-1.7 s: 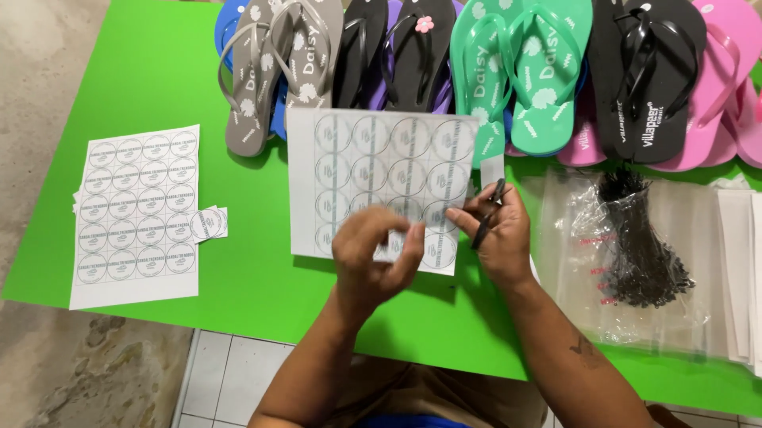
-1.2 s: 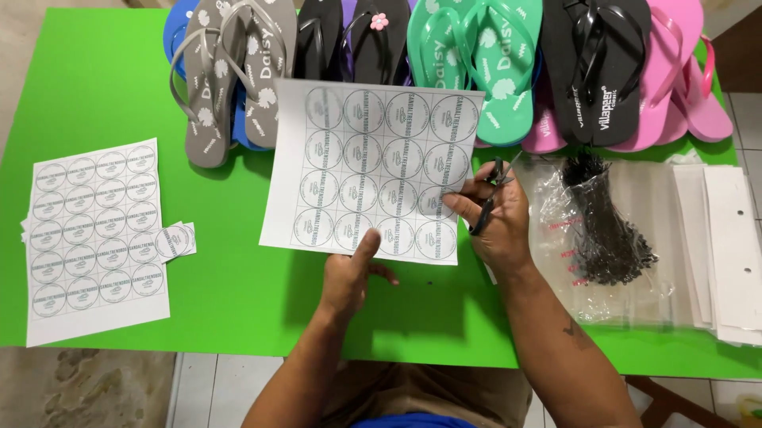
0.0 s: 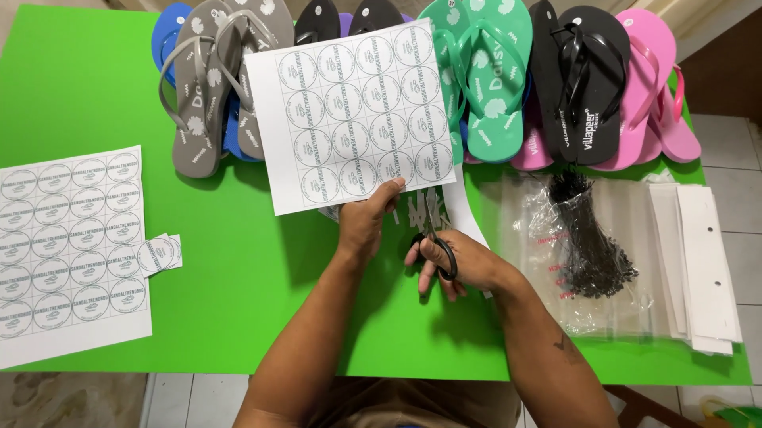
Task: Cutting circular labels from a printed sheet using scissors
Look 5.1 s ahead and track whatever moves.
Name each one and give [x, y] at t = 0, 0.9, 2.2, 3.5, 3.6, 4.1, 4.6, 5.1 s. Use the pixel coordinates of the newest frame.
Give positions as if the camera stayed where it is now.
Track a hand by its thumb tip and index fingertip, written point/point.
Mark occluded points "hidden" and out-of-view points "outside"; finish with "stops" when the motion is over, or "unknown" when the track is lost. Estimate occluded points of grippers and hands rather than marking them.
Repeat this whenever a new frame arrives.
white sheet of circular labels: [351, 117] [374, 125] [377, 124] [373, 122] [373, 121] [372, 120] [377, 124] [382, 127]
black-handled scissors: [432, 238] [437, 236] [438, 231] [435, 226] stops
left hand: [401, 189]/[392, 193] [439, 186]/[415, 205] [442, 192]/[423, 202] [435, 183]/[421, 192] [437, 183]/[421, 191] [434, 180]/[419, 188] [444, 185]/[420, 196] [445, 192]/[424, 198]

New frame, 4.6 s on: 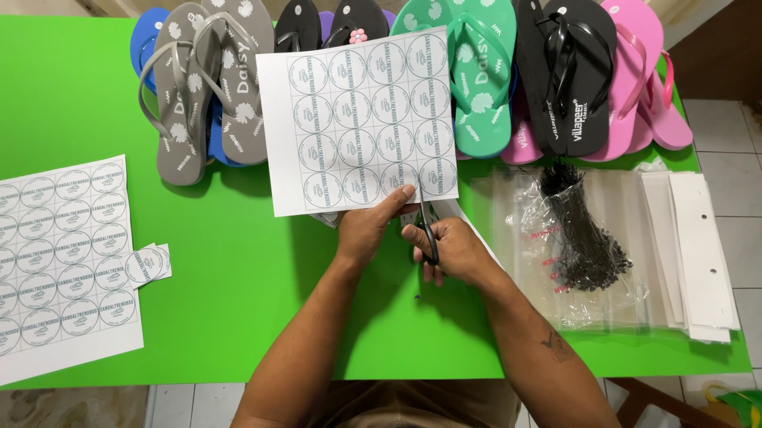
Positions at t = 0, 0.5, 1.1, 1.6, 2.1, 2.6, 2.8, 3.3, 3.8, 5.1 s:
white sheet of circular labels: [360, 124] [365, 127] [364, 127] [366, 127] [372, 128] [374, 129] [373, 128] [372, 128] [373, 131] [369, 141]
left hand: [429, 184]/[408, 195] [431, 190]/[412, 197] [427, 191]/[412, 194] [413, 182]/[391, 183] [422, 188]/[401, 188] [425, 180]/[403, 185] [425, 185]/[403, 184] [424, 185]/[403, 188] [423, 187]/[400, 195] [421, 199]/[407, 210]

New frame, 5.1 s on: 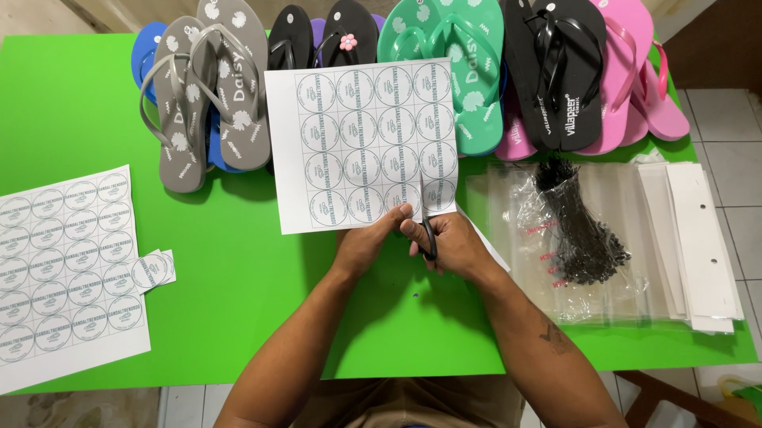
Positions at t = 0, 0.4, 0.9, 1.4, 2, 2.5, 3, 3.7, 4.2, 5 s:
left hand: [415, 198]/[404, 210] [412, 203]/[403, 213] [411, 201]/[402, 210] [415, 196]/[405, 201] [412, 201]/[405, 201] [410, 213]/[405, 208] [409, 210]/[405, 209] [410, 212]/[403, 207] [424, 213]/[422, 217] [415, 212]/[409, 211]

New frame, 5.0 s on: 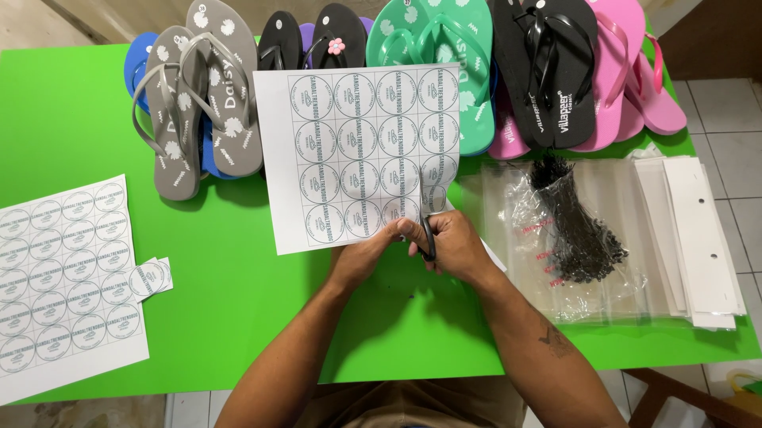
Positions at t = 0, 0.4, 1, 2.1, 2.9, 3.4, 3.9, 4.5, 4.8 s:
white sheet of circular labels: [360, 155] [359, 154] [365, 156] [365, 156] [373, 158] stops
left hand: [409, 214]/[404, 213] [406, 213]/[406, 214] [412, 219]/[407, 219] [415, 199]/[408, 204] [429, 209]/[412, 212] [427, 215]/[408, 206] [426, 211]/[409, 207] [428, 205]/[404, 197] [427, 205]/[405, 198]
right hand: [398, 222]/[414, 253] [398, 222]/[413, 252] [404, 218]/[416, 249] [402, 217]/[418, 250] [407, 214]/[429, 250] [408, 214]/[427, 249] [407, 215]/[424, 248] [411, 212]/[427, 244] [411, 210]/[432, 246]

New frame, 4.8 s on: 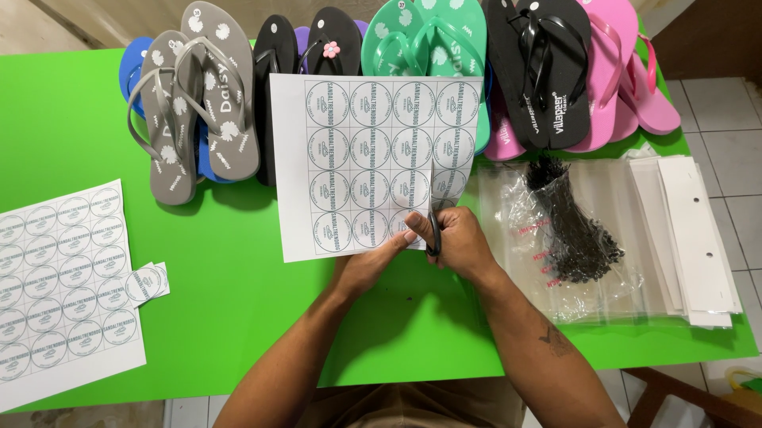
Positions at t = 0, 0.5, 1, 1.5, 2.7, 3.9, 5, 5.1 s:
black-handled scissors: [432, 214] [432, 214] [434, 213] [435, 212] [440, 210] [443, 208] [450, 206] [451, 206]
right hand: [407, 213]/[428, 249] [405, 214]/[430, 249] [408, 212]/[431, 248] [408, 212]/[432, 248] [412, 209]/[434, 245] [414, 205]/[437, 243] [423, 201]/[443, 241] [423, 200]/[443, 240]

